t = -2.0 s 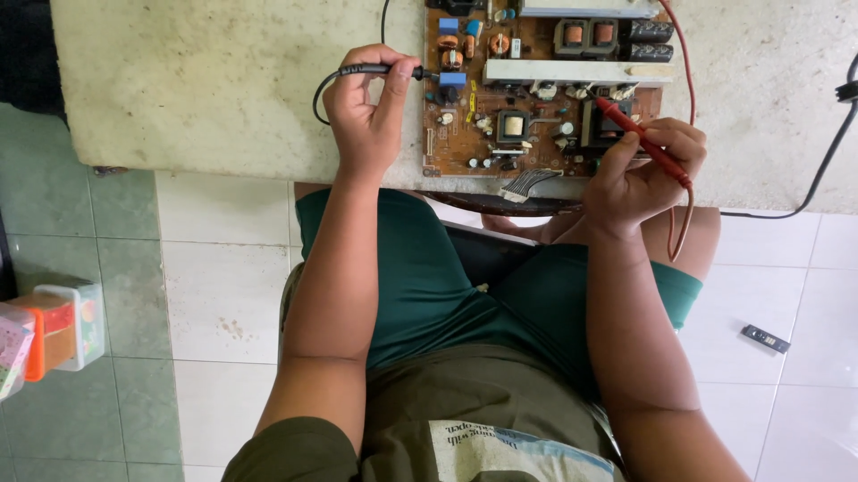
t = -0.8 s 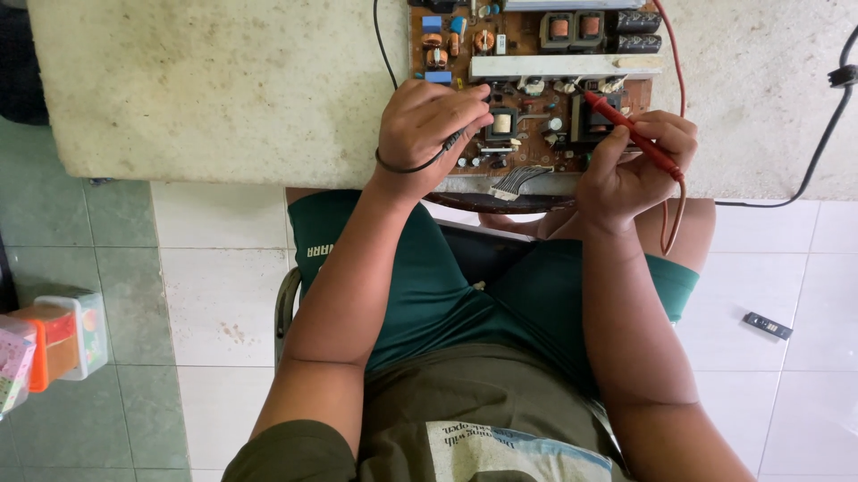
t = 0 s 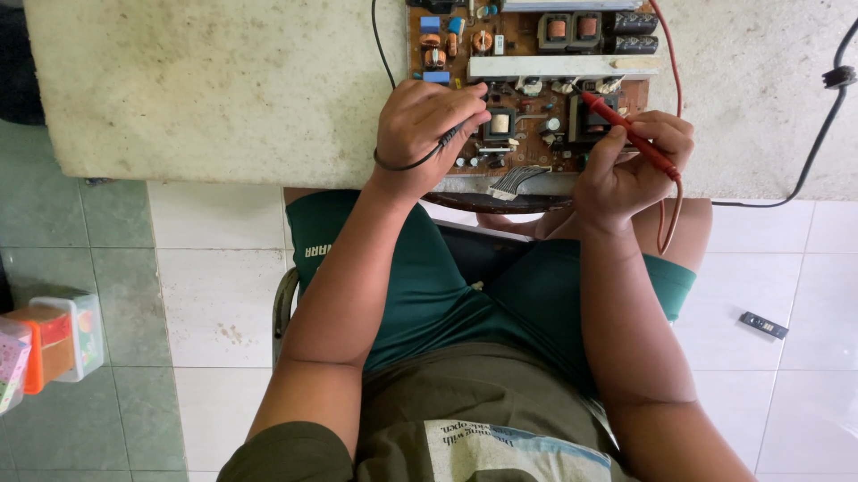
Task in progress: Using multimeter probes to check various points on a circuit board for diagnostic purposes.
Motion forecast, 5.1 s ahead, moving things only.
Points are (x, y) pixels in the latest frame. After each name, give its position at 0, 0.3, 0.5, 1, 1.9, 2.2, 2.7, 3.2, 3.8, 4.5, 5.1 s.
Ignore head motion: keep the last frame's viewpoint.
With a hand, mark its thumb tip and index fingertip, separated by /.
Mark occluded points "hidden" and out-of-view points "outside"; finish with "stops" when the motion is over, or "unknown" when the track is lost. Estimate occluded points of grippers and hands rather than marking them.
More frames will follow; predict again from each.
black multimeter probe: (457, 127) (457, 126) (457, 127) (457, 127) (457, 127) (457, 126) (457, 127) (456, 127) (451, 119) (417, 155) (415, 161)
red multimeter probe: (630, 134) (631, 133) (631, 132) (638, 164) (647, 159) stops
left hand: (488, 114)/(483, 102) (488, 112)/(485, 101) (488, 112)/(485, 101) (487, 112)/(483, 101) (487, 111)/(485, 101) (487, 111)/(484, 101) (488, 111)/(484, 101) (489, 110)/(484, 100) (479, 117)/(480, 95) (430, 150)/(435, 146) (433, 157)/(433, 152)
right hand: (628, 128)/(639, 133) (627, 128)/(639, 132) (624, 125)/(638, 127) (637, 151)/(653, 160) (648, 146)/(666, 155) (645, 145)/(658, 154) stops

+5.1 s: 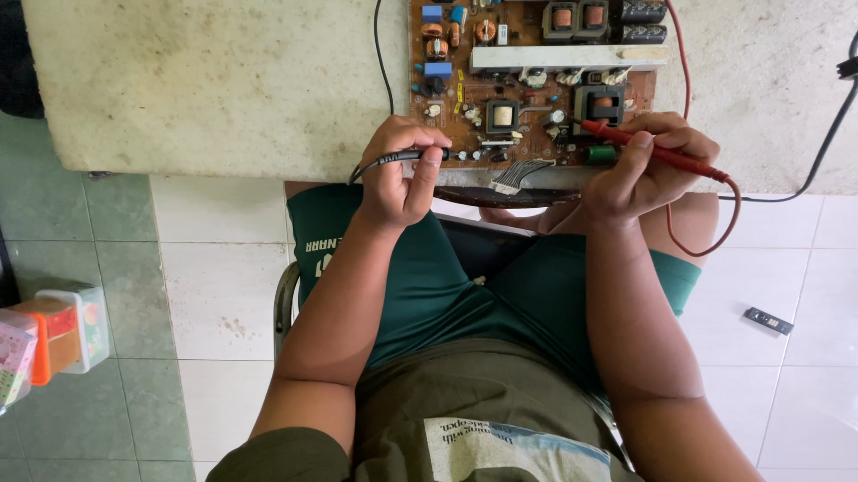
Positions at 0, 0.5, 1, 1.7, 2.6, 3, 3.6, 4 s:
red multimeter probe: (653, 150) (653, 150) (652, 150) (652, 149) (652, 147) (654, 146) (652, 161) (596, 165)
right hand: (650, 134)/(662, 142) (649, 134)/(661, 143) (648, 134)/(661, 142) (648, 133)/(661, 142) (648, 134)/(664, 140) (651, 131)/(665, 136) (652, 146)/(670, 157) (588, 157)/(611, 157)

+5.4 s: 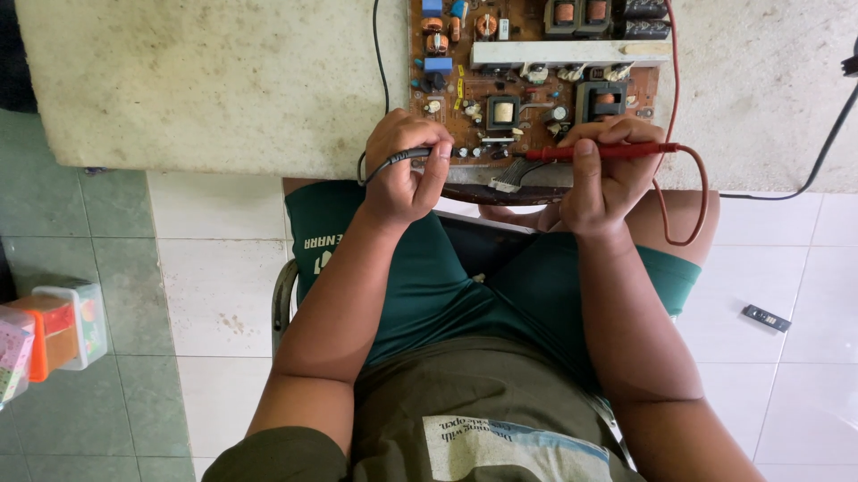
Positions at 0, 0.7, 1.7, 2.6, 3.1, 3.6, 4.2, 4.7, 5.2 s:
black multimeter probe: (421, 153) (421, 152) (413, 116) (411, 114) (411, 116) (410, 121) (406, 119) stops
left hand: (448, 145)/(445, 145) (445, 144)/(445, 145) (438, 102)/(437, 95) (437, 100)/(438, 94) (437, 103)/(440, 94) (433, 106)/(434, 94) (429, 110)/(422, 96) stops

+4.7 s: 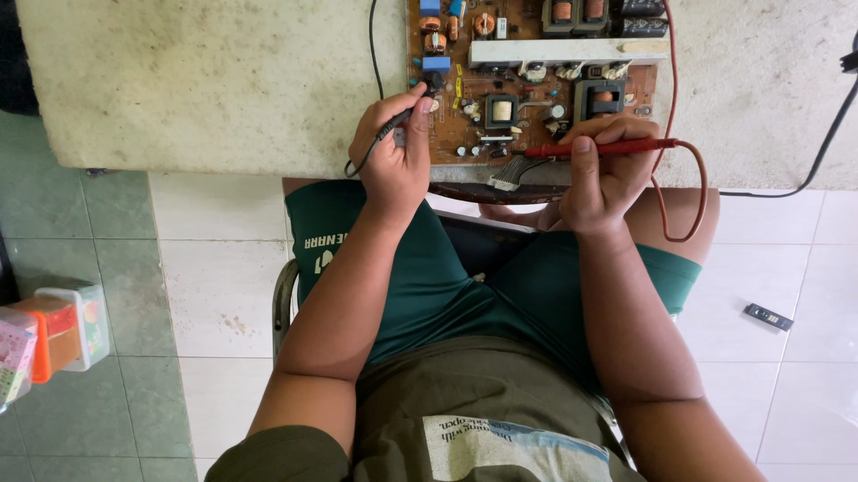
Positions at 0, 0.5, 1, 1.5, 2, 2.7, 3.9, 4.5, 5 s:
black multimeter probe: (402, 116) (405, 113) (406, 118) (402, 115) (411, 123) (420, 127) stops
left hand: (426, 108)/(421, 95) (428, 105)/(425, 93) (427, 111)/(420, 93) (426, 106)/(419, 93) (432, 110)/(427, 100) (445, 109)/(436, 102) (450, 109)/(442, 104) stops

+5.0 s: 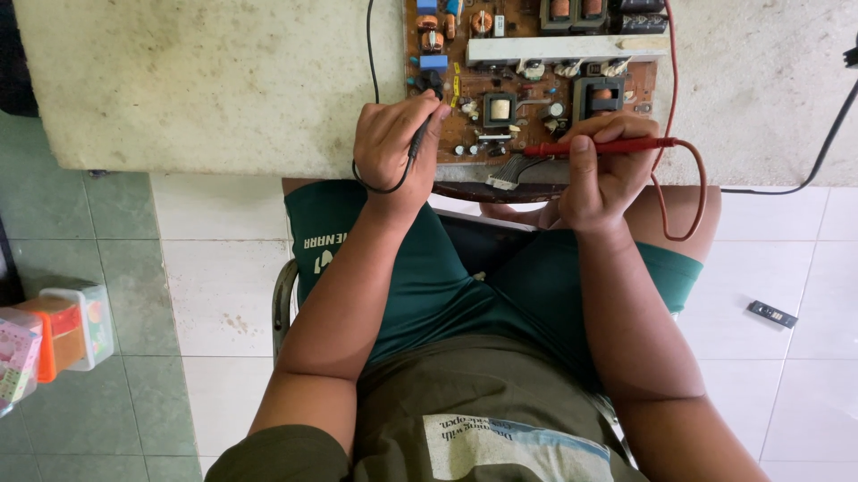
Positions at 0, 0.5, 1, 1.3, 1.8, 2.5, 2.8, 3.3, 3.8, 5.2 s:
black multimeter probe: (422, 127) (422, 127) (421, 126) (421, 127) (422, 125) (411, 124) (431, 84) (438, 92) stops
red multimeter probe: (597, 146) (617, 146) (616, 118) stops
left hand: (449, 108)/(442, 104) (448, 107)/(441, 103) (448, 107)/(441, 103) (447, 108)/(441, 102) (446, 108)/(443, 102) (439, 104)/(435, 97) (458, 83)/(454, 74) (462, 89)/(458, 81) stops
right hand: (584, 132)/(599, 144) (602, 128)/(621, 150) (612, 100)/(624, 123) (605, 94)/(614, 118) (602, 95)/(612, 120) (598, 96)/(610, 120) (602, 99)/(615, 118) (601, 101)/(616, 119) (600, 100)/(617, 120) (608, 97)/(625, 110)

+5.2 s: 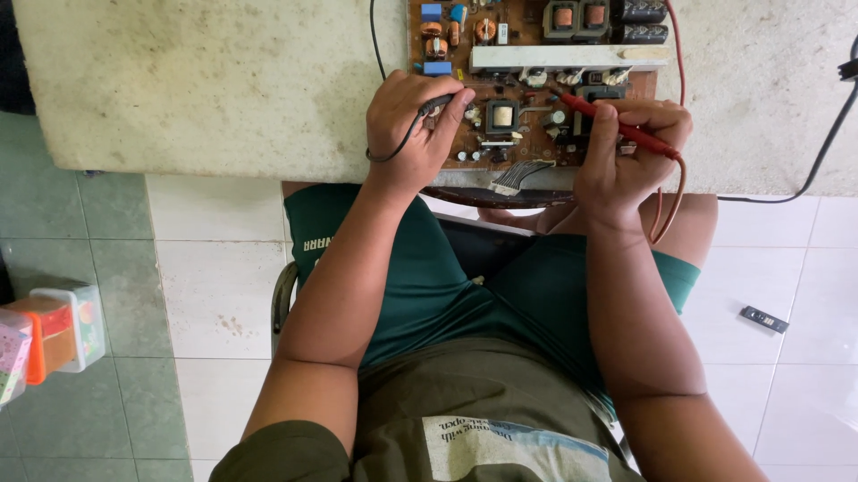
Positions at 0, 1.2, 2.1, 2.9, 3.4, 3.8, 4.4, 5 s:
black multimeter probe: (445, 98) (446, 99) (445, 97) (445, 96) (445, 96) (450, 99) (419, 44) (427, 46)
left hand: (469, 96)/(462, 89) (471, 94)/(462, 89) (470, 95)/(464, 88) (469, 95)/(463, 88) (469, 93)/(462, 89) (475, 95)/(466, 91) (447, 40)/(443, 33) (455, 47)/(449, 55)

